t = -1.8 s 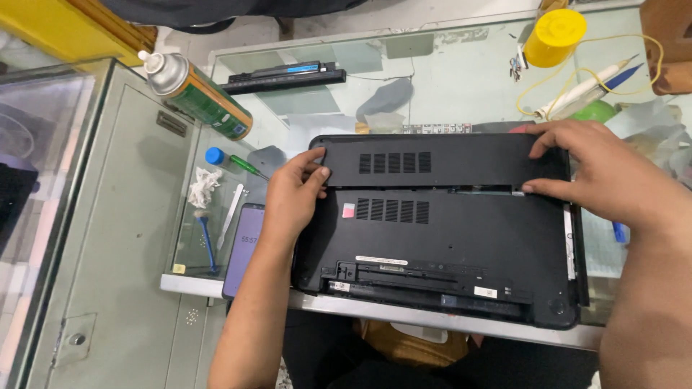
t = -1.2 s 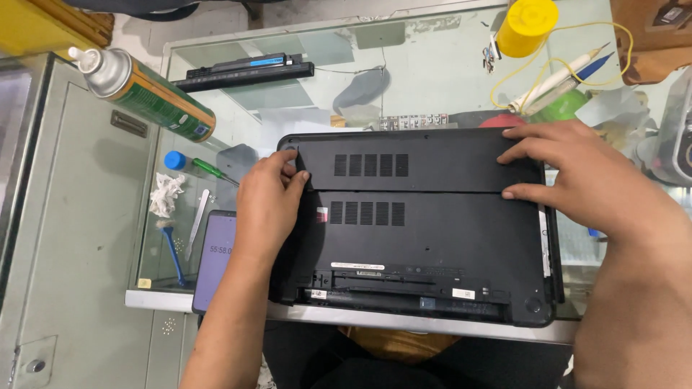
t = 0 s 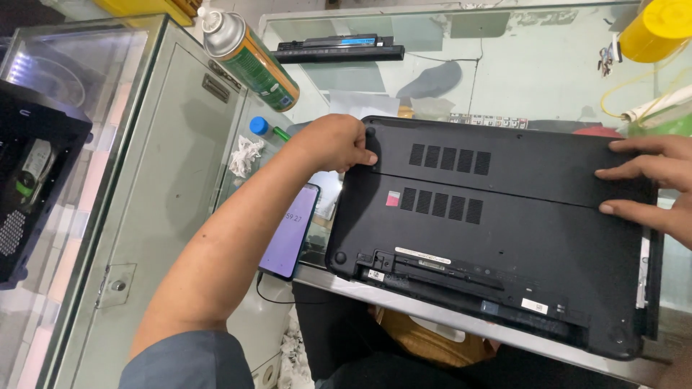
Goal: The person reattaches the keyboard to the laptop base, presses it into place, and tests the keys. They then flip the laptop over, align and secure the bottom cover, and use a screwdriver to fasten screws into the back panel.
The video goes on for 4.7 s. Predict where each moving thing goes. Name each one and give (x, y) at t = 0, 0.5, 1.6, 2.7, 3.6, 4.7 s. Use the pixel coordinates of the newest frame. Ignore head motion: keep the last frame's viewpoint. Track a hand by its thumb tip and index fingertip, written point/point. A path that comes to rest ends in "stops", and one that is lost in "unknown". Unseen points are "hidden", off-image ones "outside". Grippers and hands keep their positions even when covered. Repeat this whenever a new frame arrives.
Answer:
black vented laptop access cover: (492, 165) (490, 164) (490, 162) (484, 165) (508, 166) (508, 166)
green-handled screwdriver: (283, 135) (283, 135) (283, 135) (283, 135) (411, 161) (537, 164)
left hand: (374, 160)/(352, 164) (371, 166)/(358, 167) (428, 212)/(444, 178) (295, 192)/(299, 186) (394, 141)/(402, 140) (531, 171)/(532, 161)
right hand: (609, 208)/(604, 172) (585, 198)/(600, 167) (490, 198)/(480, 189) (519, 190)/(522, 159) (526, 192)/(503, 171) (522, 181)/(523, 186)

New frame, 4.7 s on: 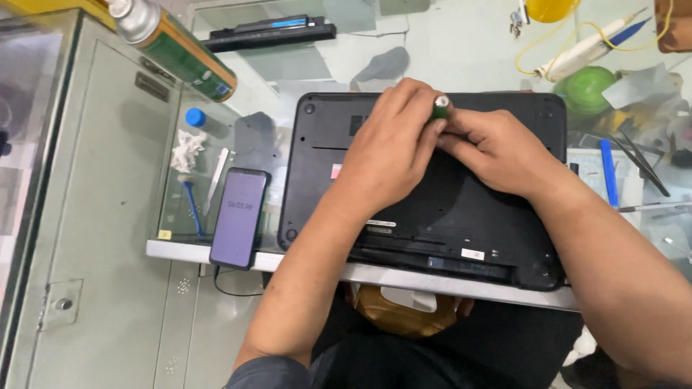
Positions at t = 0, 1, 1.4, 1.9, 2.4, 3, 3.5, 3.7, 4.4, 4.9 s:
green-handled screwdriver: (439, 112) (448, 121) (435, 118) (443, 117) (442, 119) (440, 115) (422, 125) (417, 128) (334, 96) (255, 134)
left hand: (437, 121)/(438, 113) (449, 114)/(464, 95) (446, 118)/(451, 100) (453, 113)/(463, 102) (458, 120)/(462, 94) (442, 109)/(464, 103) (442, 131)/(416, 122) (429, 130)/(392, 128) (340, 71)/(336, 99) (257, 127)/(250, 130)
right hand: (441, 137)/(444, 143) (427, 140)/(429, 134) (435, 142)/(439, 146) (429, 140)/(438, 140) (429, 137)/(430, 138) (425, 140)/(427, 135) (492, 121)/(480, 111) (554, 101)/(537, 97) (503, 160)/(495, 96) (484, 152)/(473, 103)

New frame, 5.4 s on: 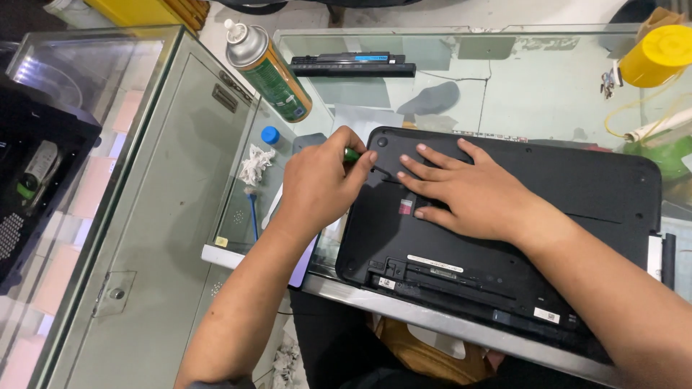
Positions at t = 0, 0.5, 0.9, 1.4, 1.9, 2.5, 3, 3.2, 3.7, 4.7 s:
green-handled screwdriver: (363, 161) (366, 159) (386, 157) (397, 140) (385, 153) (385, 151) (384, 152) (389, 146) (404, 140) (385, 141)
left hand: (370, 154)/(356, 159) (370, 153)/(361, 154) (383, 164)/(382, 155) (399, 137)/(369, 148) (376, 159)/(361, 155) (375, 150)/(368, 149) (382, 157)/(377, 143) (400, 148)/(370, 155) (376, 178)/(369, 171) (375, 148)/(381, 127)
right hand: (417, 213)/(398, 177) (408, 191)/(404, 187) (400, 187)/(395, 173) (387, 169)/(389, 163) (385, 171)/(380, 175) (383, 172)/(373, 173) (384, 171)/(382, 175) (392, 173)/(390, 175) (415, 156)/(419, 147) (402, 145)/(390, 147)

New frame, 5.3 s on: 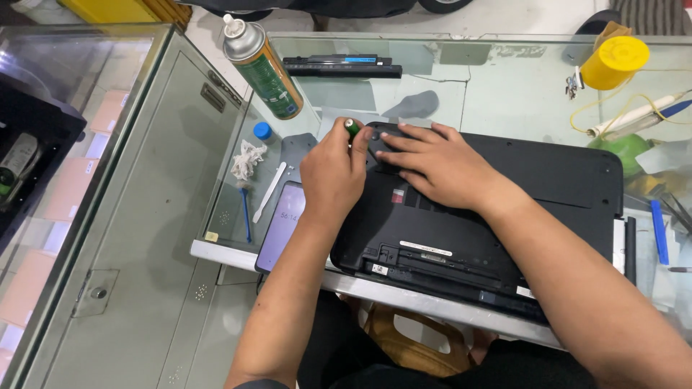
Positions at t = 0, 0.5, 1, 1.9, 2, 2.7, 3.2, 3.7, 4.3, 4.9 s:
green-handled screwdriver: (355, 133) (362, 129) (374, 134) (374, 136) (372, 129) hidden hidden hidden hidden (590, 128)
left hand: (368, 128)/(360, 137) (371, 124)/(365, 133) (377, 133)/(374, 140) (384, 136)/(365, 144) (382, 128)/(359, 148) (363, 127)/(364, 128) (382, 140)/(375, 137) (372, 130)/(368, 123) (375, 125)/(354, 127) (460, 182)/(467, 170)
right hand: (402, 172)/(383, 160) (402, 173)/(383, 167) (400, 175)/(384, 169) (376, 168)/(377, 150) (370, 158)/(377, 149) (373, 152)/(368, 153) (366, 162)/(363, 150) (373, 146)/(372, 148) (365, 157)/(362, 143) (572, 144)/(563, 131)

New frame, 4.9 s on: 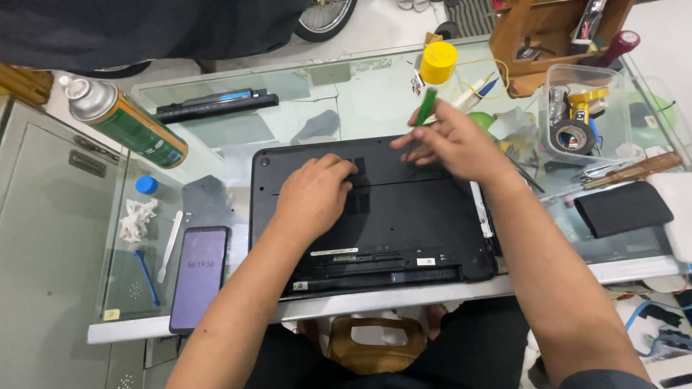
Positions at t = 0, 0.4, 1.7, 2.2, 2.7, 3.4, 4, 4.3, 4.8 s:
green-handled screwdriver: (423, 116) (393, 136) hidden hidden hidden (382, 154) (454, 115) (446, 122) (448, 122)
left hand: (343, 184)/(347, 173) (349, 188)/(354, 177) (367, 148)/(363, 156) (359, 155)/(356, 163) (364, 141)/(362, 136) (375, 119)/(344, 133) (347, 189)/(338, 148) (348, 171)/(336, 141) (288, 162)/(296, 147)
right hand: (414, 131)/(407, 123) (387, 145)/(381, 142) (373, 170)/(390, 175) (378, 166)/(368, 177) (374, 162)/(361, 164) (387, 151)/(383, 143) (447, 124)/(454, 122) (434, 140)/(448, 130) (434, 150)/(449, 130)

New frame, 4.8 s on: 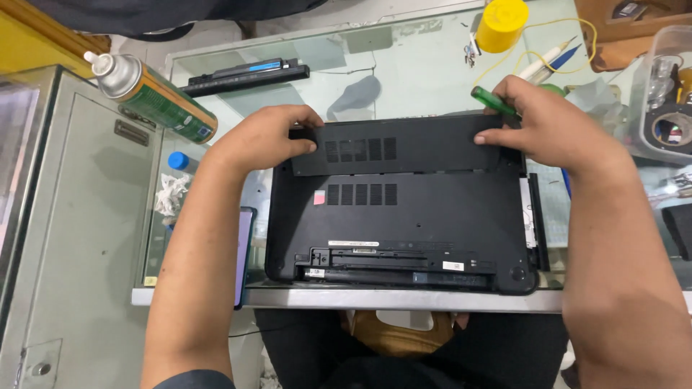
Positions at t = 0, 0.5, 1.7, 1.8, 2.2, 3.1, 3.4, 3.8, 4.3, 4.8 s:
black vented laptop access cover: (397, 147) (394, 152) (397, 153) (397, 155) (397, 157) (397, 159) (395, 158) (398, 158) (394, 158) (397, 164)
green-handled screwdriver: (500, 106) (492, 127) (487, 132) (487, 135) (483, 137) (486, 139) (471, 145) (458, 158) (463, 154) (468, 163)
left hand: (310, 147)/(320, 130) (308, 153)/(311, 135) (313, 167)/(309, 128) (313, 167)/(309, 129) (315, 174)/(310, 133) (343, 171)/(318, 138) (342, 174)/(351, 148) (354, 188)/(387, 158) (323, 199)/(350, 173) (292, 209)/(308, 182)
right hand: (479, 140)/(500, 115) (484, 147)/(491, 125) (480, 149)/(487, 129) (479, 150)/(484, 131) (477, 152)/(482, 135) (476, 155)/(483, 135) (473, 155)/(463, 142) (450, 169)/(442, 148) (450, 165)/(437, 137) (455, 175)/(444, 142)

